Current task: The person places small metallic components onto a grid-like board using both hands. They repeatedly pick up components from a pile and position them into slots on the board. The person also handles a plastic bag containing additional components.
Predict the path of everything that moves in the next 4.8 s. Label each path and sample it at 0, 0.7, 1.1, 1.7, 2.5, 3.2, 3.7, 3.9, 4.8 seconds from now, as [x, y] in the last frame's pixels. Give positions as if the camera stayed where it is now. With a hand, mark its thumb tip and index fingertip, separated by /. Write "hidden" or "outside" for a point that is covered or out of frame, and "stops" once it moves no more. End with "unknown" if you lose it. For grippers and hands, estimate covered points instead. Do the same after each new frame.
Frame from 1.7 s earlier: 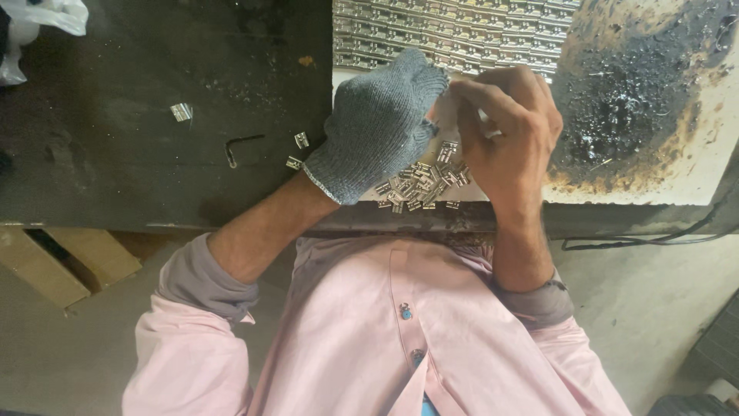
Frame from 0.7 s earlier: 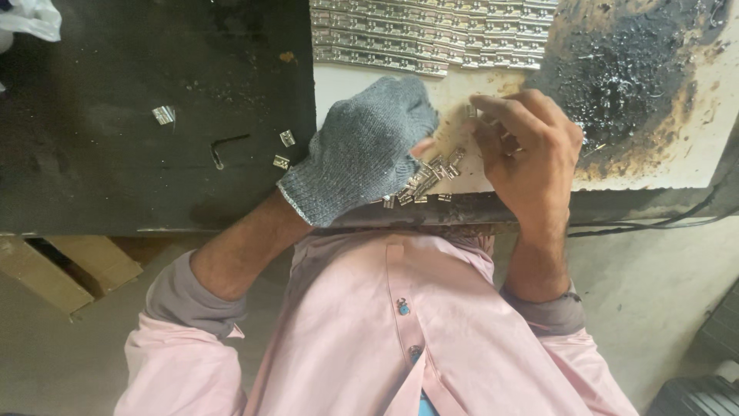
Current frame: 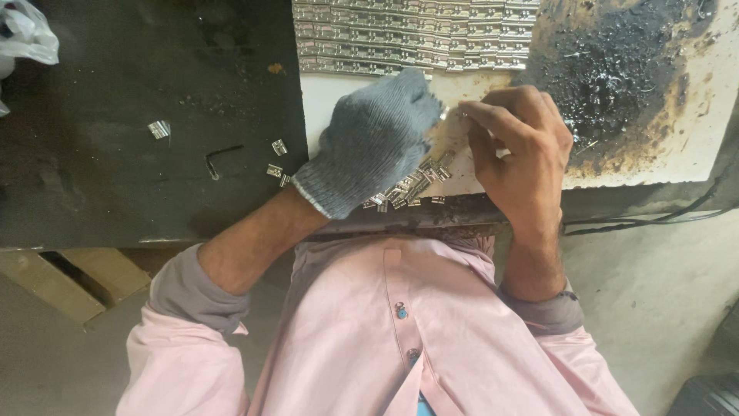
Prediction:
left hand: [423, 134]/[430, 114] [445, 97]/[436, 80] [430, 172]/[428, 148] [437, 131]/[433, 121] [464, 102]/[456, 84] [453, 142]/[464, 119] [491, 115]/[494, 100] [496, 101]/[499, 78] [422, 173]/[416, 160]
right hand: [474, 121]/[465, 104] [469, 86]/[471, 68] [467, 154]/[464, 143] [496, 134]/[487, 122] [499, 93]/[496, 72] [481, 134]/[504, 121] [522, 113]/[519, 96] [524, 97]/[525, 76] [435, 217]/[438, 201]

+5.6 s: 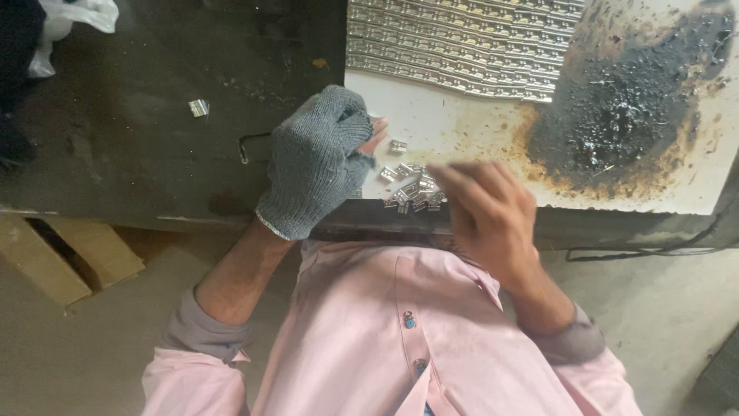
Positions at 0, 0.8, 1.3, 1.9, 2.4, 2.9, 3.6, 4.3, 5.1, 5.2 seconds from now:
small slotted metal clip: hidden hidden hidden [314, 137] [380, 103] [397, 98] hidden hidden hidden hidden
left hand: [385, 132]/[372, 126] [356, 93]/[353, 74] [360, 83]/[343, 64] [320, 147]/[315, 134] [388, 116]/[380, 99] [391, 116]/[384, 102] [395, 118]/[386, 98] [398, 142]/[400, 108] [410, 120]/[409, 88] [409, 117]/[407, 90]
right hand: [449, 184]/[435, 167] [379, 95]/[375, 83] [375, 87]/[375, 76] [417, 127]/[406, 115] [421, 136]/[416, 122] [417, 118]/[411, 106] [415, 107]/[412, 74] [443, 133]/[436, 123] [440, 106]/[433, 88] [441, 105]/[433, 87]

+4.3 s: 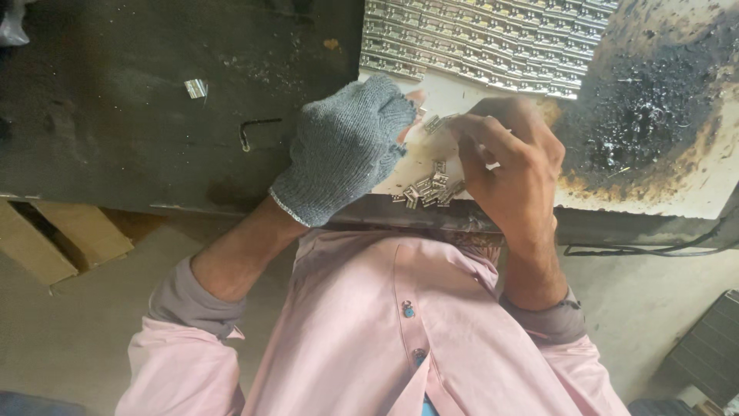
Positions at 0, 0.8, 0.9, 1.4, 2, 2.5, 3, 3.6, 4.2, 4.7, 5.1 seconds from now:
left hand: [412, 134]/[417, 99] [426, 111]/[427, 77] [424, 108]/[426, 78] [436, 145]/[432, 121] [448, 138]/[453, 112] [457, 124]/[453, 98] [459, 180]/[455, 155] [469, 156]/[481, 136] [476, 148]/[476, 133] [448, 158]/[464, 125] [451, 145]/[467, 123]
right hand: [461, 127]/[455, 117] [458, 98]/[454, 79] [459, 96]/[453, 77] [471, 145]/[463, 131] [486, 130]/[483, 111] [481, 110]/[488, 88] [499, 153]/[497, 135] [472, 160]/[494, 143] [502, 153]/[513, 139] [506, 149]/[519, 122] [506, 141]/[509, 115]

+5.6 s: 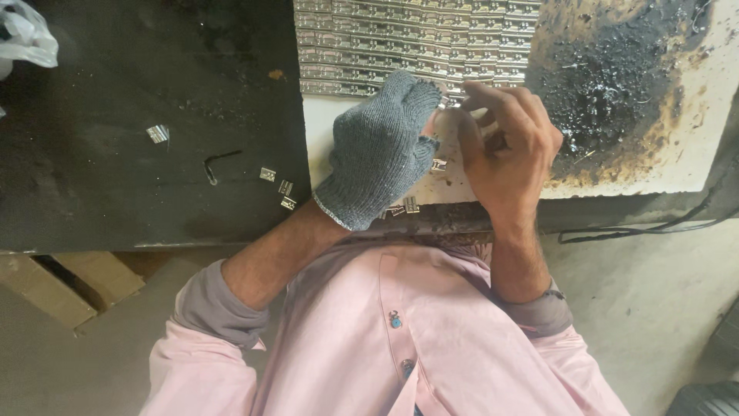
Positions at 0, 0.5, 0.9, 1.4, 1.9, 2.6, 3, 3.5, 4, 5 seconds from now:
left hand: [435, 124]/[432, 99] [402, 185]/[393, 172] [356, 161]/[358, 145] [330, 151]/[318, 125] [313, 108]/[289, 81] [341, 205]/[337, 195] [369, 226]/[368, 223] [358, 166]/[353, 141] [353, 135]/[347, 92] [365, 234]/[361, 228]
right hand: [466, 115]/[469, 83] [453, 172]/[446, 156] [401, 149]/[391, 138] [371, 135]/[356, 120] [342, 107]/[335, 81] [419, 215]/[406, 197] [407, 171]/[401, 160] [401, 167]/[391, 149] [383, 116]/[373, 83] [423, 240]/[419, 220]

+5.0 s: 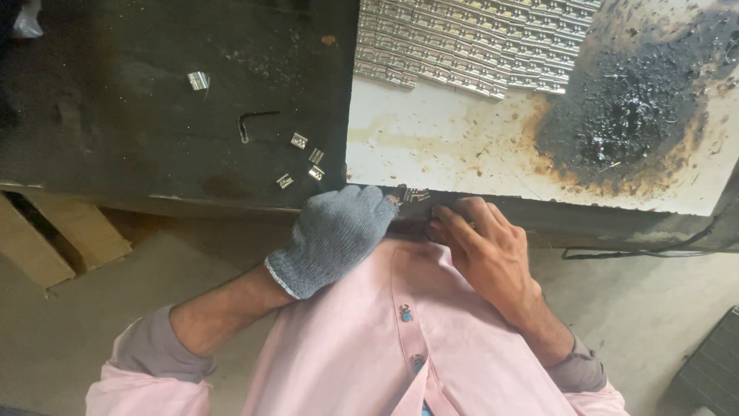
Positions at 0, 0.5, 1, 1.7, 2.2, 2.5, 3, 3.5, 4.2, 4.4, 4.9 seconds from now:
left hand: [385, 216]/[382, 210] [410, 155]/[418, 126] [399, 146]/[412, 119] [415, 119]/[410, 96] [398, 223]/[394, 205] [405, 221]/[403, 203] [432, 147]/[422, 136] [432, 151]/[436, 129] [445, 132]/[445, 103] [453, 119]/[447, 101] [303, 158]/[300, 133]
right hand: [441, 231]/[439, 210] [462, 128]/[459, 107] [458, 142]/[455, 120] [442, 108]/[452, 77] [435, 221]/[434, 196] [429, 220]/[437, 202] [477, 154]/[481, 151] [479, 163]/[474, 142] [469, 114]/[486, 81] [471, 106]/[487, 77] [432, 222]/[422, 204]

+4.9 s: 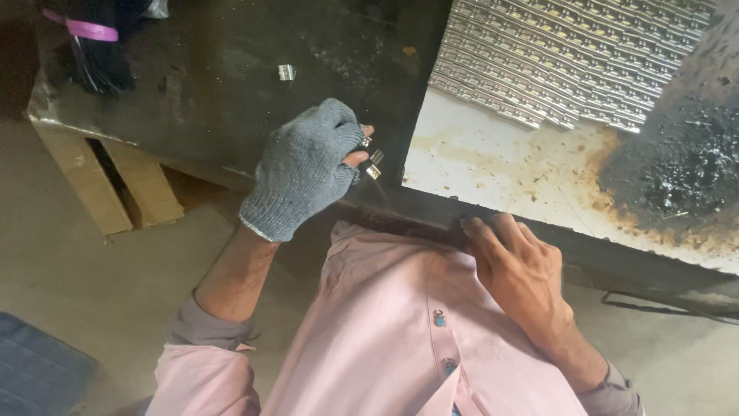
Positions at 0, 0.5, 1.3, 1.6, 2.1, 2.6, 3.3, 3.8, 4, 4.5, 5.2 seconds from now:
shiny metal clip: [286, 72] [286, 72] [286, 72] [286, 72] [285, 71] [349, 84] [445, 104] hidden hidden hidden hidden
small slotted metal clip: [365, 141] [432, 140] [553, 138] hidden hidden hidden hidden hidden hidden hidden hidden
small slotted metal clip: [376, 156] [376, 156] [376, 156] [376, 156] [374, 155] [474, 136] [456, 106] hidden hidden hidden hidden
small slotted metal clip: [373, 171] [373, 171] [373, 171] [373, 171] [373, 171] hidden hidden hidden hidden hidden [479, 134]
small slotted metal clip: [344, 176] [344, 176] [344, 176] [344, 176] [344, 176] hidden hidden hidden hidden [344, 164] [459, 133]
left hand: [364, 158]/[366, 135] [474, 191]/[476, 178] [528, 167]/[551, 132] [534, 163]/[541, 138] [293, 88]/[282, 55] [411, 146]/[401, 129] [430, 122]/[435, 94] [438, 104]/[424, 77] [436, 104]/[424, 80] [345, 177]/[340, 171] [447, 158]/[453, 139]
right hand: [475, 241]/[469, 221] [510, 229]/[508, 212] [561, 162]/[568, 138] [565, 156]/[582, 127] [410, 188]/[385, 164] [487, 144]/[478, 139] [460, 119]/[465, 100] [456, 114]/[473, 90] [456, 112]/[472, 91] [393, 195]/[375, 165] [489, 150]/[488, 135]

